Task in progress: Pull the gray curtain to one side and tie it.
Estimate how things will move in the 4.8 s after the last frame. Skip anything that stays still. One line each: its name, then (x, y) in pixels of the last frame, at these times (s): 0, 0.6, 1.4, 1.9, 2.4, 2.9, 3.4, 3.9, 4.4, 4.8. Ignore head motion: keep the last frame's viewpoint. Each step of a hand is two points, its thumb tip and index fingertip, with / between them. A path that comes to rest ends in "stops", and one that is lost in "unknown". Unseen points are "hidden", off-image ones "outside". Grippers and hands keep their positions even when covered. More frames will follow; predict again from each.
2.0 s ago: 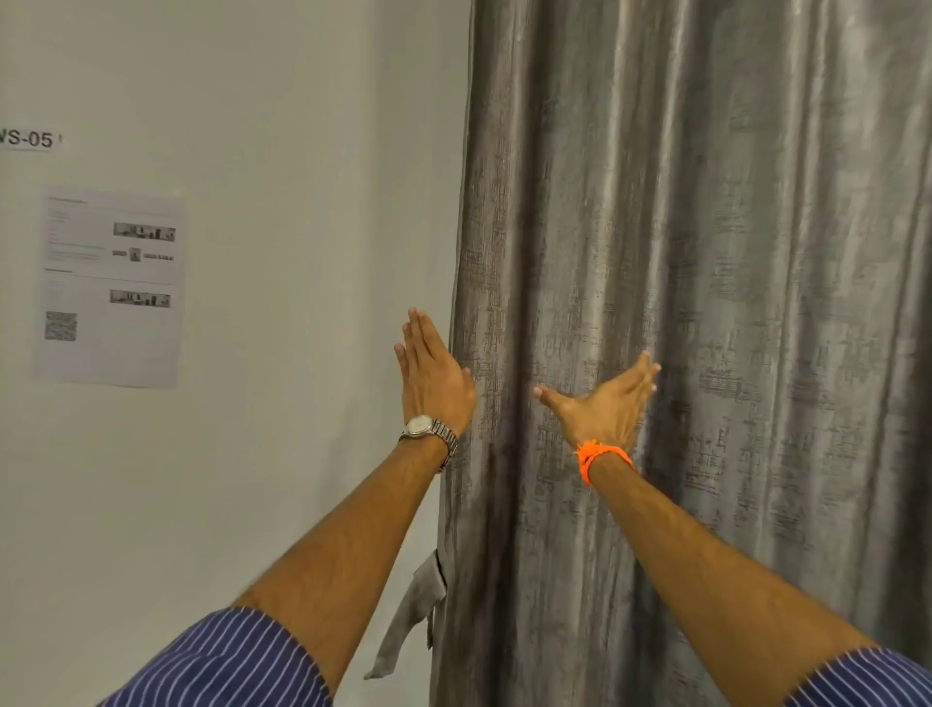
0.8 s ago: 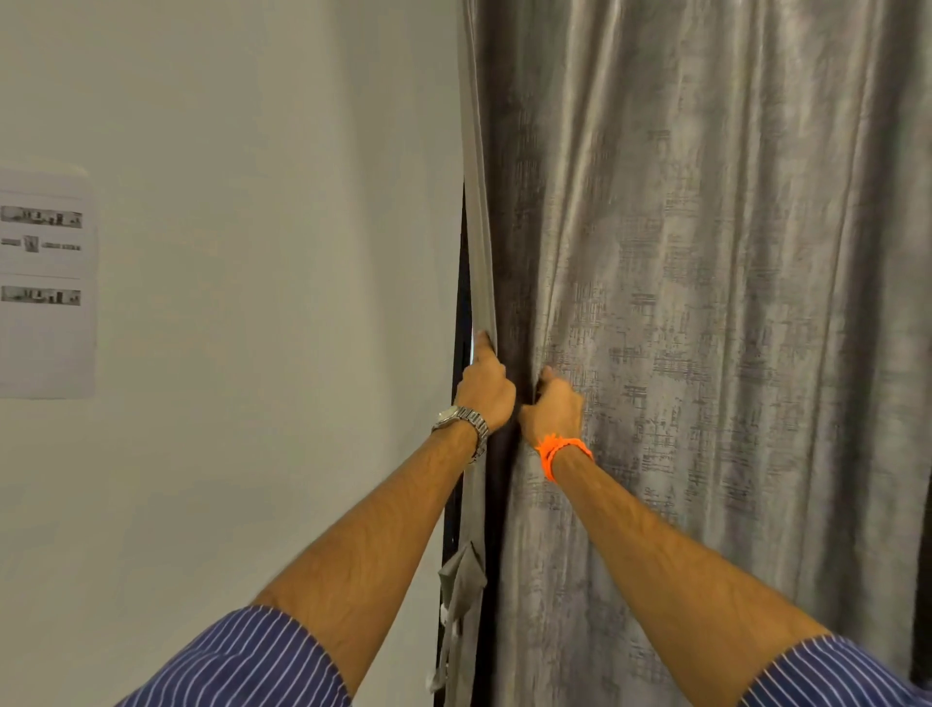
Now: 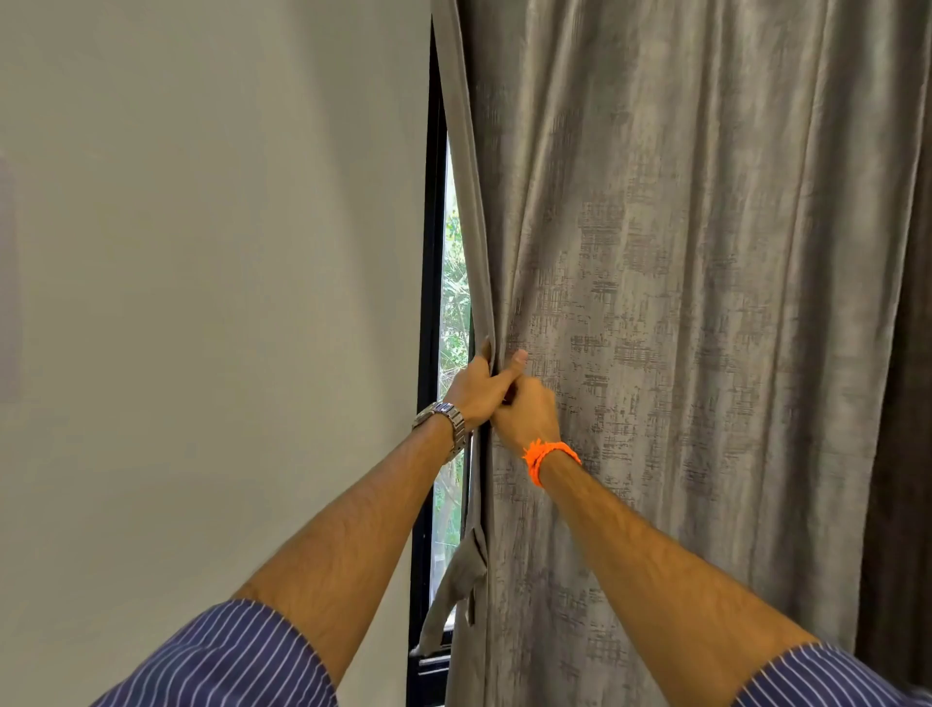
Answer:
gray curtain: (663, 350) (662, 359) (643, 336) (655, 321) (681, 342) (688, 348) (694, 354) (714, 356) (749, 359) (791, 359)
left hand: (530, 350)/(504, 348) (491, 369)/(492, 361) (479, 374)/(481, 356) (501, 351)/(488, 326) (509, 350)/(501, 336) (552, 354)/(542, 343) (565, 356)/(571, 366) (589, 360)/(583, 360) (640, 352)/(636, 350) (709, 354)/(694, 346)
right hand: (496, 400)/(491, 402) (531, 417)/(511, 391) (526, 298)/(541, 292) (583, 349)/(682, 325) (597, 366)/(640, 359) (573, 378)/(572, 386) (572, 383)/(579, 389) (588, 395)/(587, 403) (645, 383)/(642, 391) (705, 383)/(701, 387)

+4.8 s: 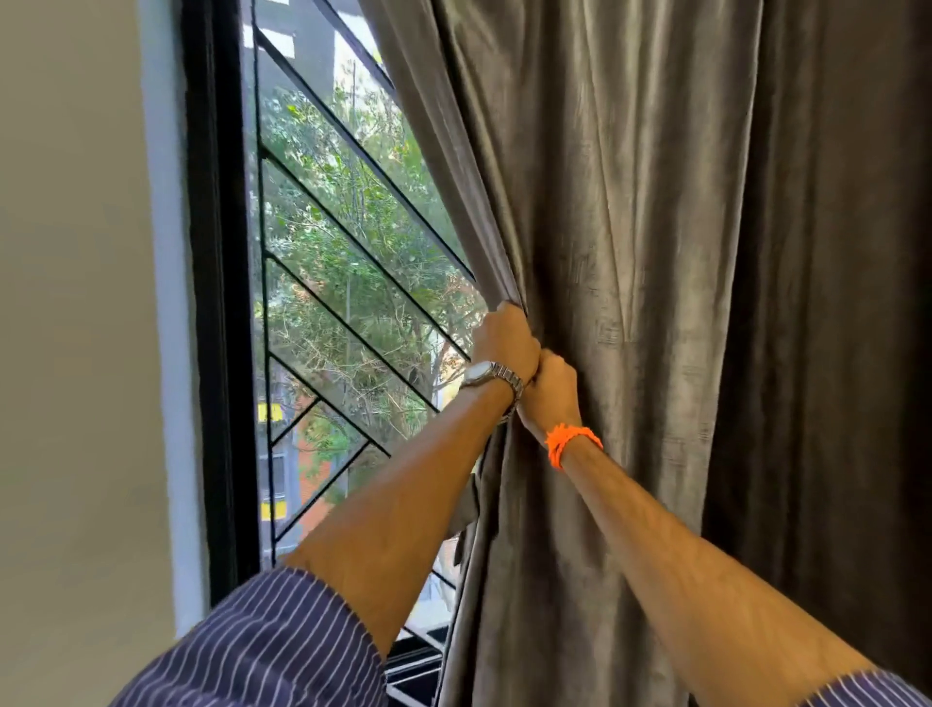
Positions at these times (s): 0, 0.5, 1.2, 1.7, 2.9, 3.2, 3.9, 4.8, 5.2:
gray curtain: (612, 335) (618, 329) (567, 353) (567, 361) (540, 324) (554, 320) (553, 317) (489, 308) (496, 310)
left hand: (522, 332)/(510, 324) (492, 345)/(483, 341) (430, 357)/(404, 345) (431, 357)/(402, 315) (501, 361)/(481, 375) (486, 355)/(478, 367) (471, 348)/(465, 358) (474, 345)/(464, 359) (547, 330)/(495, 372)
right hand: (516, 369)/(518, 373) (530, 361)/(528, 364) (532, 391)/(627, 380) (544, 392)/(557, 394) (484, 406)/(477, 412) (477, 415)/(468, 422) (585, 381)/(664, 377) (487, 358)/(493, 350) (499, 375)/(504, 369)

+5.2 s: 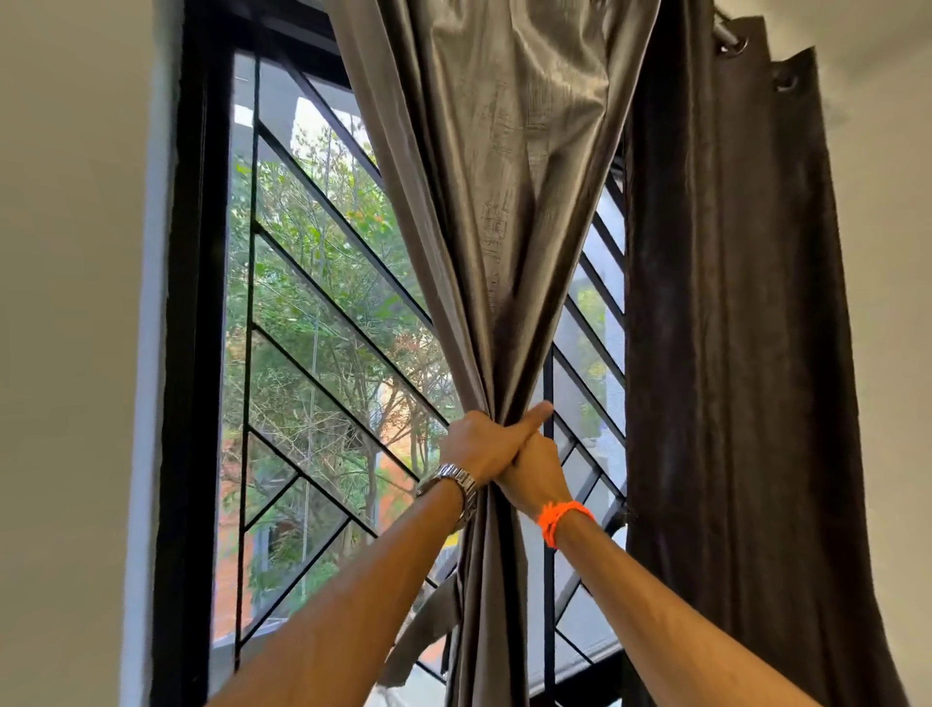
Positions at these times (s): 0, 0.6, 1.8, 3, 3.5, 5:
gray curtain: (495, 386) (488, 376) (361, 385) (300, 365) (358, 399) (318, 565)
gray fabric tieback strap: (427, 624) (427, 624) (427, 624) (427, 624) (427, 624) outside
left hand: (546, 406)/(498, 446) (492, 436)/(477, 425) (379, 426)/(320, 358) (306, 462)/(274, 401) (353, 480)/(356, 426) (334, 678)/(288, 680)
right hand: (498, 448)/(499, 440) (527, 354)/(517, 328) (326, 271)/(342, 286) (235, 371)/(314, 357) (361, 419)/(363, 419) (320, 641)/(322, 659)

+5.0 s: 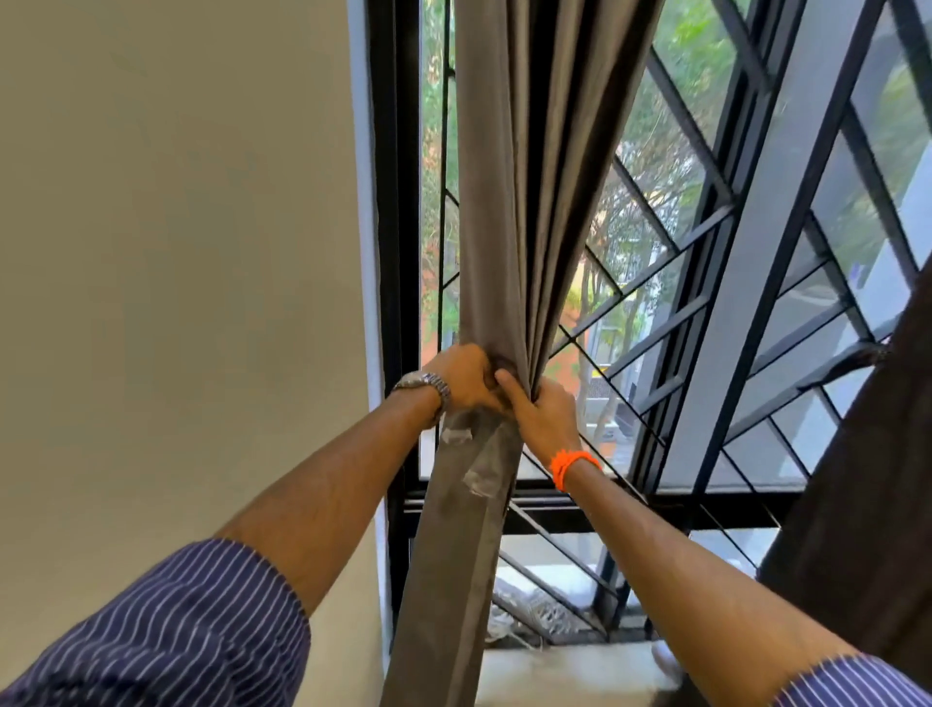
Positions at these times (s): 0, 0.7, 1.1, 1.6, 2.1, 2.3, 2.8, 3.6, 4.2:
gray curtain: (502, 321) (479, 346) (482, 350) (507, 352) (534, 355) (526, 352) (553, 361) (524, 346) (525, 332)
gray fabric tieback strap: (481, 423) (483, 402) (486, 412) (499, 418) (520, 415) (520, 419) (550, 428) (519, 412) (546, 397)
left hand: (510, 409)/(476, 399) (449, 399)/(437, 380) (452, 363)/(436, 356) (500, 349)/(503, 366) (518, 352)/(526, 372) (539, 347)/(562, 360) (549, 333)/(585, 365) (485, 369)/(493, 375) (517, 396)/(537, 387)
right hand: (502, 378)/(502, 393) (514, 420)/(504, 412) (513, 428)/(512, 434) (518, 412)/(524, 394) (538, 393)/(553, 406) (542, 417)/(543, 414) (579, 408)/(565, 406) (552, 375)/(571, 393) (549, 410)/(566, 405)

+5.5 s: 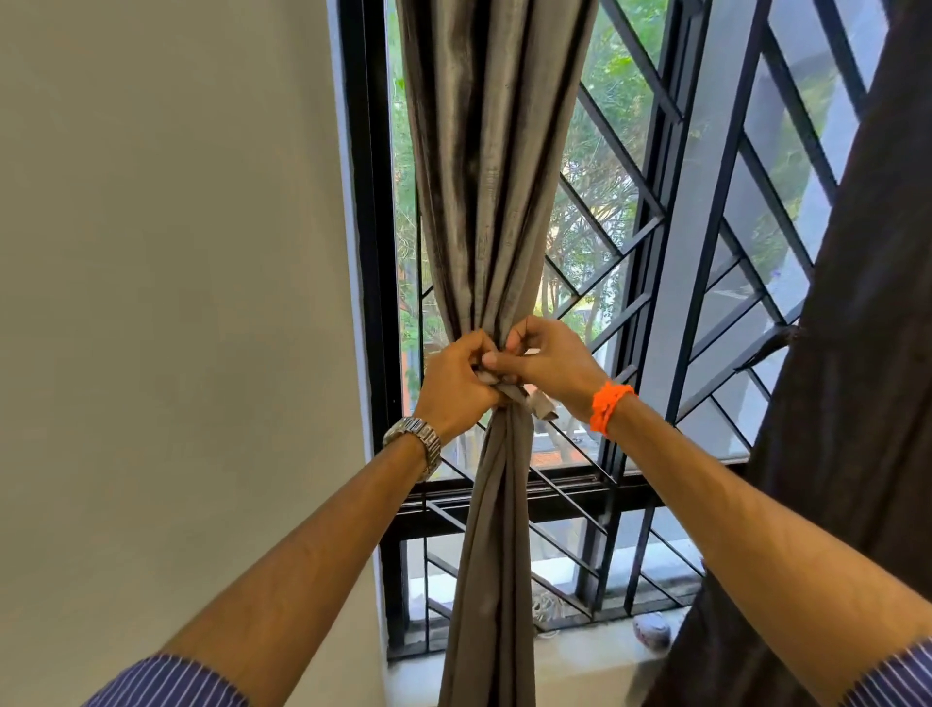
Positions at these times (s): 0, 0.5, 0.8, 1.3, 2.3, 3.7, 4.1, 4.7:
gray curtain: (488, 306) (489, 313) (484, 309) (488, 322) (487, 314) (536, 142) (514, 95) (456, 26)
gray fabric tieback strap: (507, 388) (503, 381) (498, 367) (489, 371) (499, 375) (523, 358) stops
left hand: (507, 391)/(490, 370) (512, 394)/(499, 379) (502, 394)/(477, 386) (496, 393)/(488, 383) (493, 368)/(479, 364) (559, 63)/(486, 19) (581, 91)/(516, 12) (469, 30)/(461, 62)
right hand: (484, 365)/(508, 351) (509, 376)/(500, 368) (504, 342)/(507, 348) (495, 366)/(498, 363) (501, 375)/(507, 350) (517, 145)/(588, 77) unknown

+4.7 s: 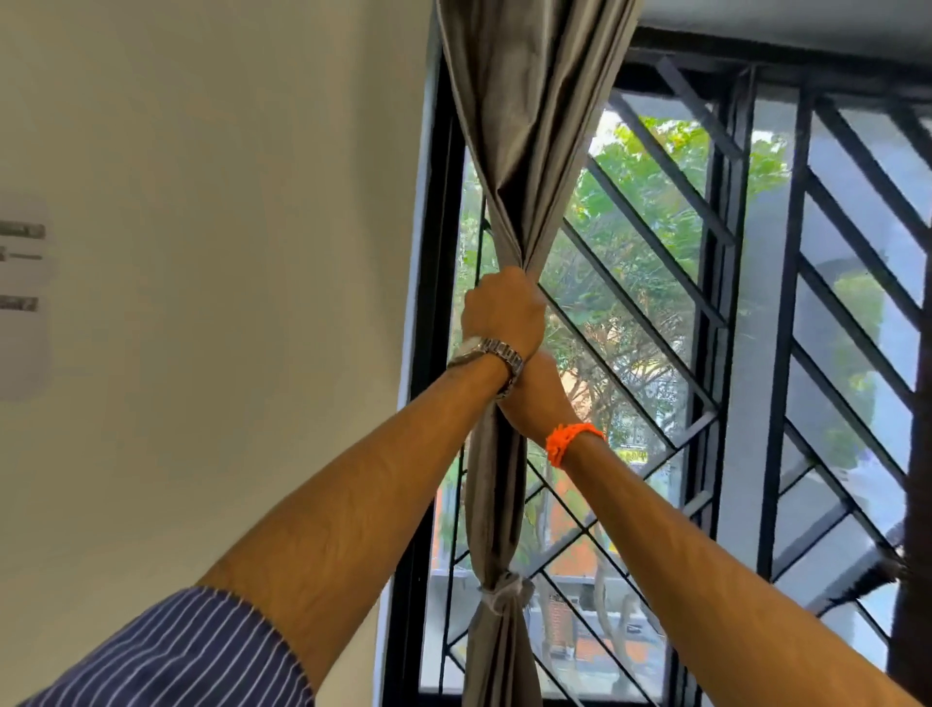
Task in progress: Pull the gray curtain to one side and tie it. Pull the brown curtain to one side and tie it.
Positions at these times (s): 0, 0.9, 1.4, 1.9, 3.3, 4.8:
gray curtain: (513, 270) (256, 229) (245, 231) (325, 272) hidden hidden
left hand: (524, 273)/(515, 292) (247, 207)/(249, 229) (239, 214)/(241, 237) (330, 265)/(314, 268) (798, 425)/(788, 356) outside

